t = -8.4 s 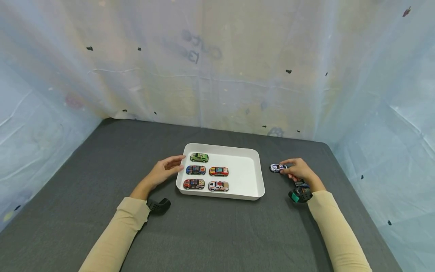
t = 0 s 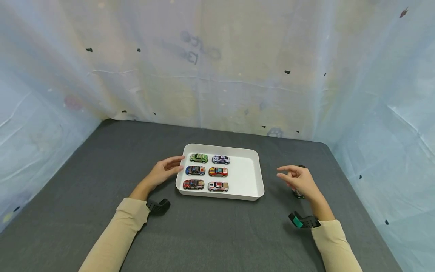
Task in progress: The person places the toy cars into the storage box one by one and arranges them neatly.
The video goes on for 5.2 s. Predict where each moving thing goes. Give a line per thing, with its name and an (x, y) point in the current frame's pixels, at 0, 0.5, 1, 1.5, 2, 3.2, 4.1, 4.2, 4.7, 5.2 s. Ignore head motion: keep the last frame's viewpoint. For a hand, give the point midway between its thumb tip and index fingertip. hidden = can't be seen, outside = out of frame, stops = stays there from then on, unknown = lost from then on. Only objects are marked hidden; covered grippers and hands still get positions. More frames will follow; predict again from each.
black and green toy car: (300, 195) (300, 195) (300, 195) (304, 193) (303, 193) (294, 181) (274, 176) (271, 176) (260, 178) (252, 181)
right hand: (275, 173) (296, 181) (305, 189) (305, 193) (303, 194) (294, 182) (273, 177) (271, 177) (260, 179) (251, 182)

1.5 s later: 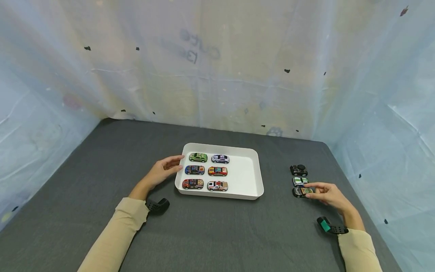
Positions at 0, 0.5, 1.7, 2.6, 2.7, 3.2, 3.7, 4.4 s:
black and green toy car: (303, 193) (303, 192) (293, 180) (273, 175) (271, 176) (260, 177) (251, 181) (248, 186)
right hand: (304, 192) (303, 193) (293, 182) (273, 176) (271, 176) (259, 178) (251, 182) (247, 187)

